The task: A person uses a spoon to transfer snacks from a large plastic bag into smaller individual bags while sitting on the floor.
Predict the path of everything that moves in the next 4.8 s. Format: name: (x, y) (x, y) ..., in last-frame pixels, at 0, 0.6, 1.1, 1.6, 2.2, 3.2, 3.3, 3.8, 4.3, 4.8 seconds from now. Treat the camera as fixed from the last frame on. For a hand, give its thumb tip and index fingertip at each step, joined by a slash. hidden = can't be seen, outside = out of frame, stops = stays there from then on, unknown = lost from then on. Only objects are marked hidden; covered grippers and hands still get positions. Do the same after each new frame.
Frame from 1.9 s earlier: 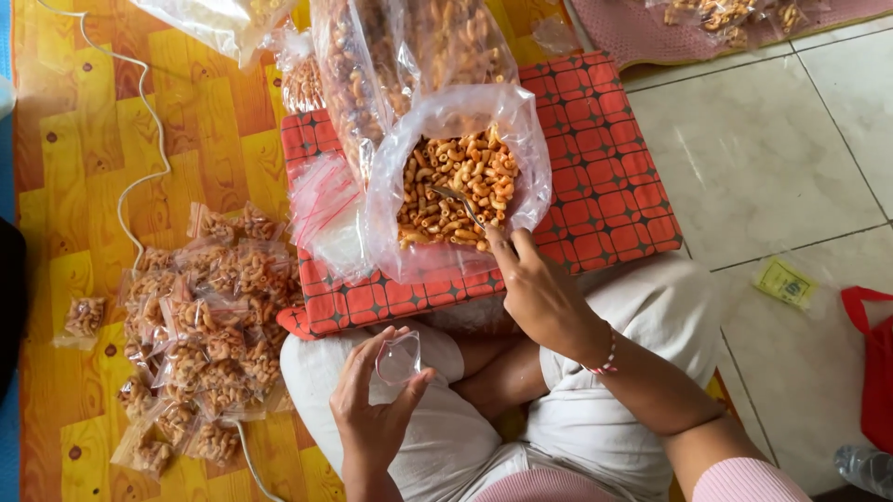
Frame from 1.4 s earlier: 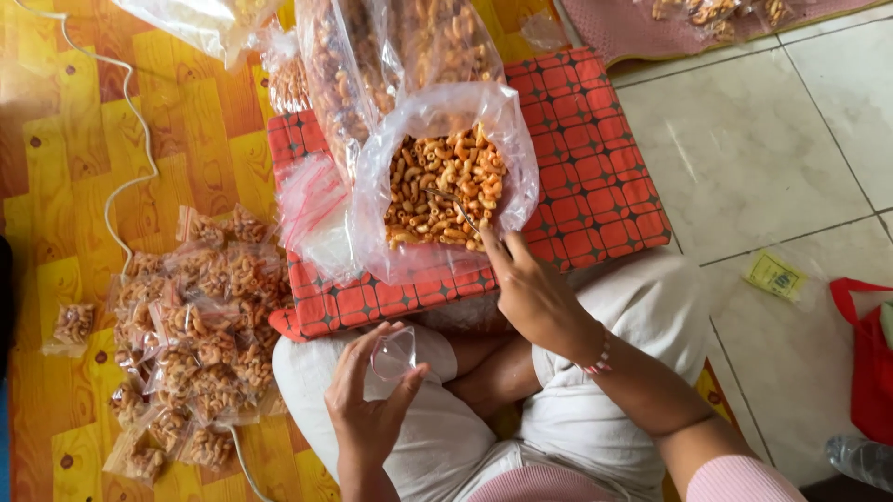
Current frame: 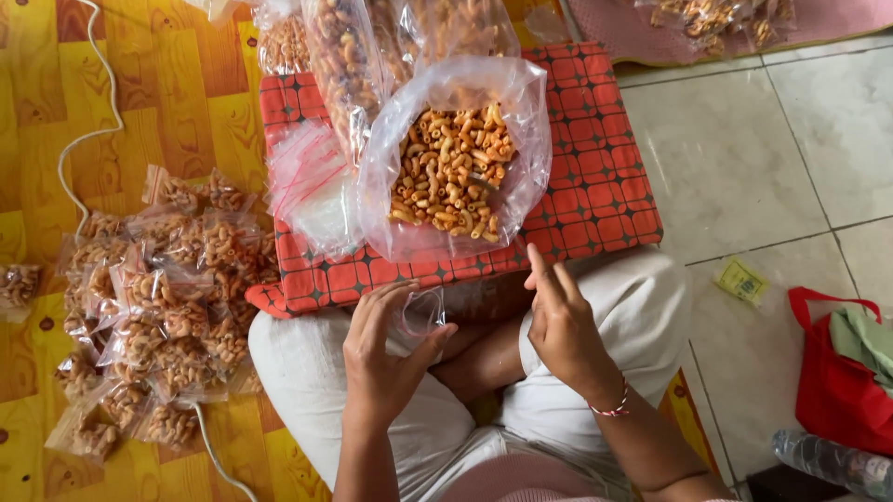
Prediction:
metal spoon: (513, 233) (523, 276) (533, 268) (524, 246) (565, 241) (508, 306) (510, 307) (557, 303) (512, 242) (558, 190)
small clear zip bag: (421, 314) (476, 294) (474, 295) (462, 310) (453, 273) (481, 277) (479, 278) (461, 284) (407, 336) (432, 248)
left hand: (450, 331)/(416, 290) (494, 307)/(470, 271) (494, 309)/(469, 271) (489, 326)/(460, 288) (478, 281)/(446, 232) (515, 286)/(474, 232) (510, 281)/(471, 239) (487, 286)/(457, 256) (439, 323)/(413, 317) (460, 249)/(425, 225)
right hand: (543, 299)/(530, 246) (571, 341)/(542, 289) (578, 281)/(567, 279) (557, 264)/(543, 254) (628, 260)/(613, 239) (537, 335)/(519, 319) (540, 329)/(518, 321) (621, 342)/(614, 332) (546, 249)/(539, 251) (648, 173)/(627, 175)

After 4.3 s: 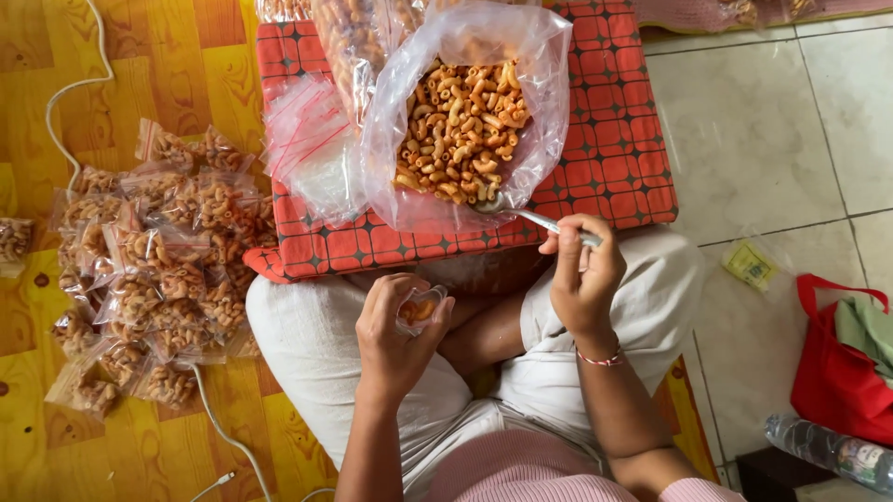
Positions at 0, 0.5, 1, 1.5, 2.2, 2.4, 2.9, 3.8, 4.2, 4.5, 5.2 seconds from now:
metal spoon: (533, 218) (589, 163) (549, 236) (584, 203) (618, 194) (618, 214) (555, 168) (591, 138) (614, 158) (579, 196) (559, 205)
small clear zip bag: (417, 308) (450, 218) (498, 208) (495, 173) (493, 171) (441, 191) (441, 219) (468, 177) (495, 168) (508, 173) (420, 249)
left hand: (451, 297)/(425, 289) (479, 221)/(444, 193) (528, 202)/(494, 185) (520, 175)/(496, 150) (534, 169)/(511, 138) (481, 183)/(460, 164) (478, 212)/(452, 195) (487, 177)/(457, 160) (518, 175)/(483, 138) (536, 178)/(505, 145) (478, 236)/(436, 210)
right hand: (569, 227)/(561, 228) (690, 151)/(665, 152) (579, 254)/(544, 248) (617, 246)/(583, 228) (678, 245)/(643, 217) (637, 221)/(648, 207) (586, 155)/(575, 155) (654, 134)/(636, 130) (686, 150)/(662, 151) (613, 212)/(591, 205) (581, 197)/(582, 198)

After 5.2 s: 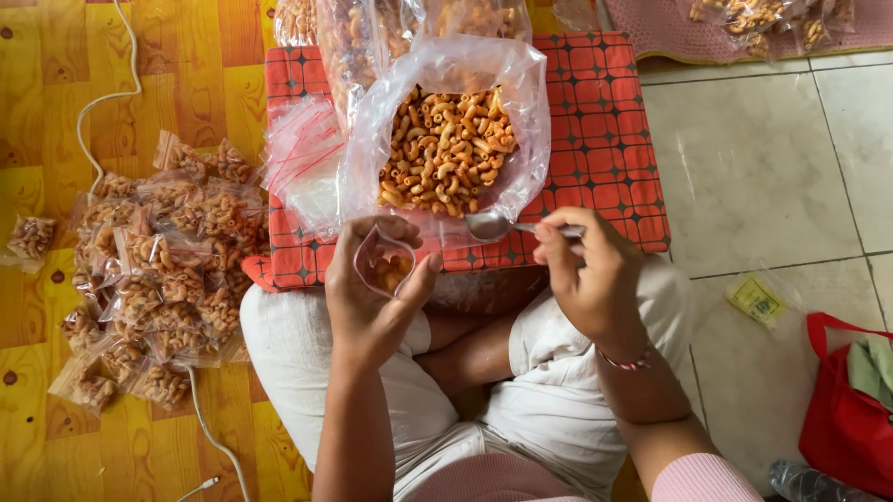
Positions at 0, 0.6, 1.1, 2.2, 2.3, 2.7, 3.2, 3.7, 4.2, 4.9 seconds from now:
metal spoon: (525, 227) (534, 186) (561, 225) (519, 217) (512, 206) (515, 190) (564, 194) (522, 283) (591, 225) (512, 194)
small clear zip bag: (386, 265) (403, 258) (465, 241) (387, 240) (382, 240) (373, 238) (448, 251) (472, 252) (425, 250) (381, 257)
left hand: (443, 254)/(405, 229) (444, 264)/(407, 222) (484, 252)/(450, 225) (422, 227)/(388, 218) (421, 228)/(384, 217) (410, 224)/(377, 213) (474, 249)/(441, 229) (497, 258)/(467, 222) (455, 241)/(427, 234) (417, 241)/(384, 235)
right hand: (544, 220)/(548, 222) (590, 169)/(574, 171) (636, 216)/(619, 211) (547, 207)/(548, 212) (539, 196)/(536, 202) (554, 177)/(543, 179) (644, 182)/(626, 181) (572, 320)/(548, 315) (674, 248)/(659, 235) (545, 185)/(539, 188)

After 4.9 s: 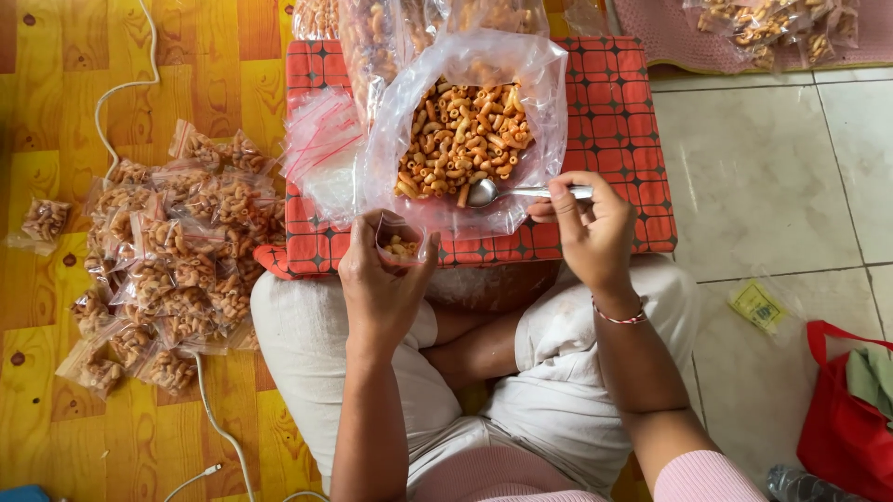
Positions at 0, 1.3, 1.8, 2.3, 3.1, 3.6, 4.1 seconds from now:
metal spoon: (527, 191) (582, 194) (579, 251) (578, 207) (488, 225) stops
small clear zip bag: (399, 247) (457, 243) (484, 231) (462, 247) (471, 255) (500, 261) (496, 279)
left hand: (435, 232)/(404, 225) (475, 256)/(442, 221) (502, 250)/(477, 195) (494, 268)/(471, 232) (486, 228)/(487, 229) (490, 265)/(490, 257) (487, 271)/(495, 265)
right hand: (560, 182)/(553, 186) (653, 193)/(650, 184) (643, 289)/(621, 282) (676, 191)/(655, 195) (502, 262)/(504, 222) (530, 232)/(521, 243) (519, 262)/(515, 258)

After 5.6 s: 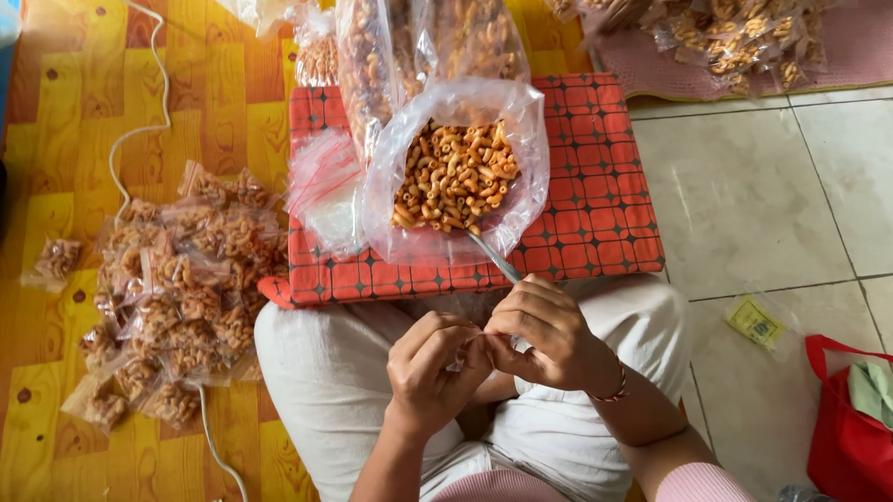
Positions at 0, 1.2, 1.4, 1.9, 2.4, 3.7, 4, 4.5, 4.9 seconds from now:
small clear zip bag: hidden (335, 218) (403, 272) (481, 306) (500, 322) (482, 386) (458, 401) (465, 373) (464, 364)
left hand: (480, 343)/(475, 335) (333, 220)/(324, 224) (397, 284)/(390, 288) (475, 316)/(443, 259) (486, 306)/(486, 289) (462, 370)/(447, 357) (461, 377)/(468, 336) (484, 408)/(490, 358) (473, 386)/(471, 343)
right hand: (489, 336)/(488, 331) (511, 253)/(519, 270) (475, 298)/(478, 247) (496, 289)/(502, 291) (498, 277)/(496, 300) (485, 368)/(483, 366) (487, 378)/(481, 378) (485, 386)/(480, 388) (496, 358)/(470, 368)

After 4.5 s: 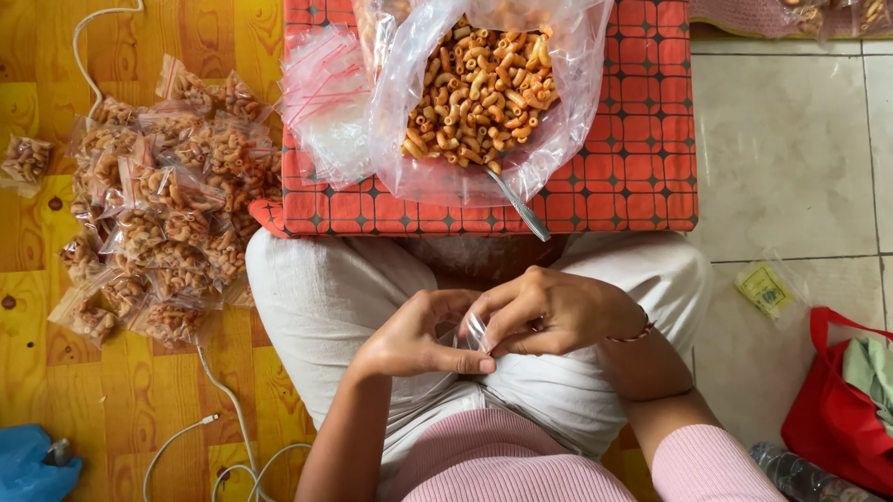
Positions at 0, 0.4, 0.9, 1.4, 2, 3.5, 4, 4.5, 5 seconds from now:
metal spoon: (508, 192) (508, 192) (508, 192) (532, 164) (530, 200) (566, 195) (561, 200) (602, 208) (564, 208)
small clear zip bag: (472, 335) (473, 328) (433, 280) (435, 212) (468, 236) (428, 205) (421, 208) (448, 203) (485, 222)
left hand: (489, 372)/(497, 317) (480, 350)/(481, 303) (456, 295)/(455, 249) (438, 236)/(442, 152) (471, 261)/(473, 208) (455, 218)/(427, 150) (452, 225)/(416, 144) (467, 226)/(435, 146) (502, 234)/(485, 159)
right hand: (495, 353)/(489, 354) (511, 326)/(481, 334) (541, 269)/(562, 192) (536, 172)/(538, 155) (548, 218)/(550, 208) (628, 213)/(615, 205) (601, 224)/(595, 211) (682, 240)/(667, 224) (620, 209)/(606, 199)

